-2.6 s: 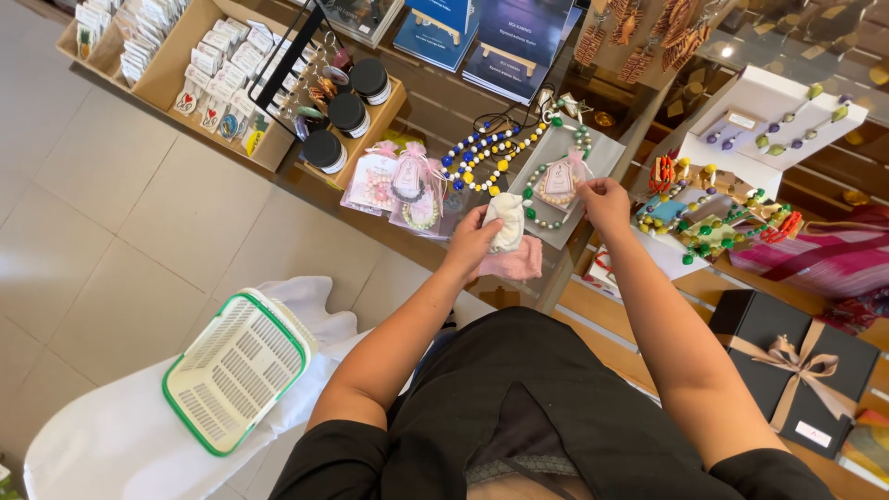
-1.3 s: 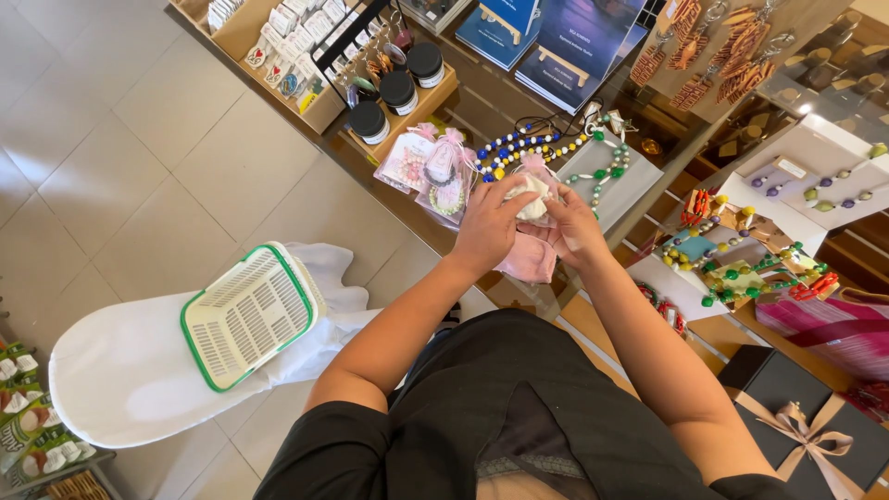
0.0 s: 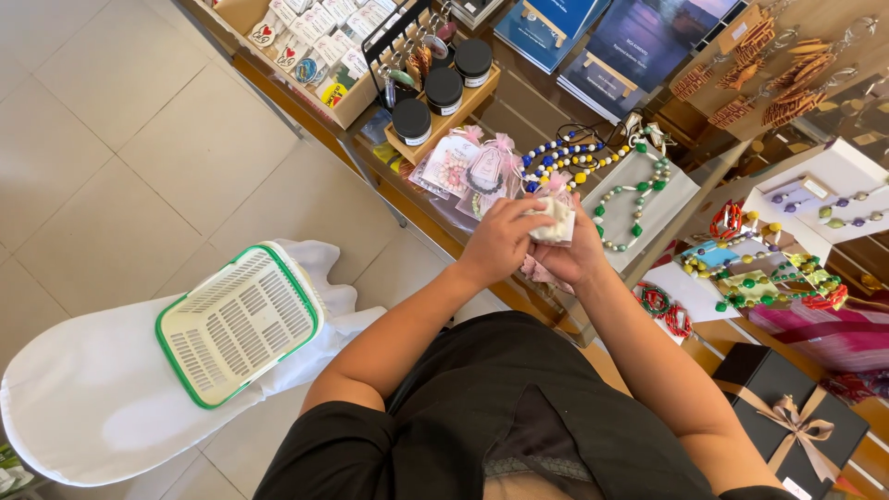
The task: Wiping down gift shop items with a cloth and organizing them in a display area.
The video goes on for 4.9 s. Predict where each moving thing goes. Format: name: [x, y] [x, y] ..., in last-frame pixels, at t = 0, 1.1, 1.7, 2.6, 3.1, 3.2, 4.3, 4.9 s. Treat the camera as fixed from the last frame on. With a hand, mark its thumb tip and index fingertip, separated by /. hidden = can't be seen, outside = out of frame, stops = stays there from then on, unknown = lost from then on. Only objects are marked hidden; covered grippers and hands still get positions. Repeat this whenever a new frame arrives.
white crumpled cloth: [554, 221] [475, 199] [481, 196] [522, 240] [510, 238] [506, 245] [471, 223] [463, 179]
pink organza pouch with pale bracelet: [556, 197] [511, 202] [513, 219] [513, 219] [513, 219] [513, 219] [508, 247] [537, 172]
pink folded cloth: [542, 271] [542, 271] [542, 271] [563, 281] [552, 272] [551, 272] [570, 278] [570, 278]
left hand: [526, 229]/[553, 223] [462, 199]/[473, 183] [465, 192]/[478, 180] [513, 239]/[524, 225] [509, 252]/[508, 233] [507, 258]/[505, 239] [464, 230]/[464, 213] [450, 181]/[453, 162]
right hand: [578, 192]/[537, 195] [515, 202]/[535, 187] [540, 205]/[541, 188] [541, 290]/[545, 262] [567, 294]/[555, 270] [572, 294]/[559, 275] [533, 232]/[540, 205] [543, 163]/[551, 161]

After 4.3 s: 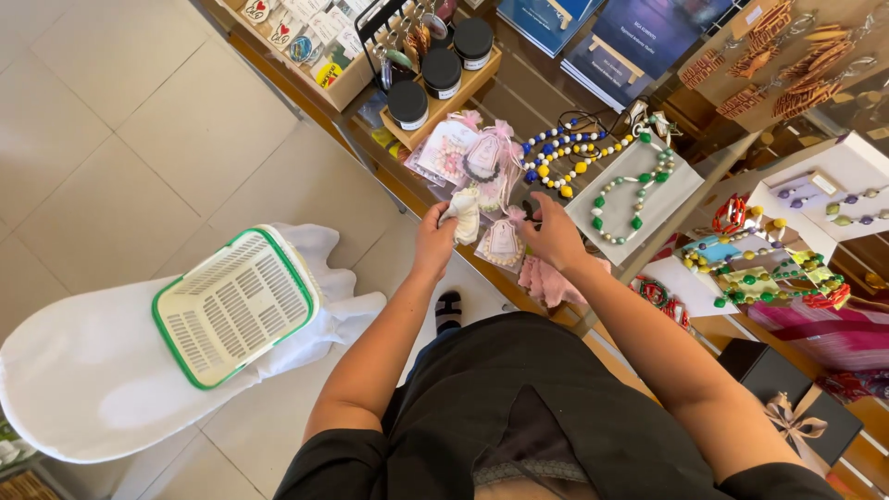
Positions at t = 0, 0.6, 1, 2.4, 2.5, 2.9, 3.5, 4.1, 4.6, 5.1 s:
white crumpled cloth: [464, 214] [455, 166] [449, 162] [543, 210] [541, 202] [561, 229] [525, 211] stops
pink organza pouch with pale bracelet: [501, 239] [533, 164] [517, 91] [498, 101] stops
pink folded cloth: [556, 281] [556, 281] [556, 281] [563, 266] [560, 272] [574, 309] [593, 298] [577, 260] [560, 259] [578, 261]
left hand: [455, 222]/[456, 204] [442, 171]/[446, 151] [440, 165]/[441, 146] [536, 228]/[549, 217] [536, 221]/[548, 210] [556, 246]/[571, 241] [589, 270]/[620, 255] [575, 276]/[588, 260] [548, 274]/[560, 260] [576, 279]/[580, 266]
right hand: [525, 225]/[534, 198] [538, 155]/[547, 153] [523, 85]/[537, 81] [587, 274]/[595, 247] [586, 294]/[592, 260] [608, 335]/[607, 317] [609, 306]/[596, 283] [624, 249]/[626, 233] [607, 258]/[611, 253] [630, 249]/[631, 248]

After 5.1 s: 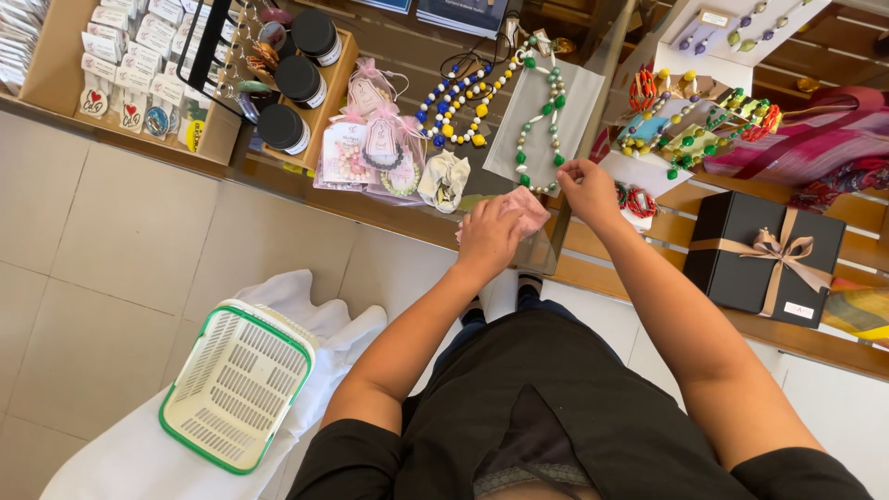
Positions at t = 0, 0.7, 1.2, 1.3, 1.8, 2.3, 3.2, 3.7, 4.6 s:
white crumpled cloth: [443, 181] [443, 181] [443, 181] [443, 181] [443, 181] [443, 181] [445, 179] [504, 135] [562, 82]
pink folded cloth: [514, 212] [509, 234] stops
green and white bead necklace: [542, 124] [535, 139] [532, 139] [534, 139] [554, 143] [552, 147] [543, 143] [541, 141] [535, 148]
gray necklace display board: [545, 122] [530, 149] [530, 147] [531, 147] [550, 150] [538, 156] stops
left hand: [522, 229]/[521, 215] [530, 183]/[524, 170] [531, 186]/[527, 166] [529, 185]/[526, 166] [528, 159]/[522, 139] [546, 113]/[543, 105] [463, 203]/[442, 170] [490, 149]/[506, 134] [542, 87]/[568, 72]
right hand: [561, 176]/[562, 175] [548, 93]/[565, 85] [545, 92]/[551, 84] [553, 84]/[550, 75] [579, 113]/[576, 92] [569, 139]/[567, 108] [559, 121]/[556, 86] [559, 118]/[559, 88] [551, 129]/[547, 98]

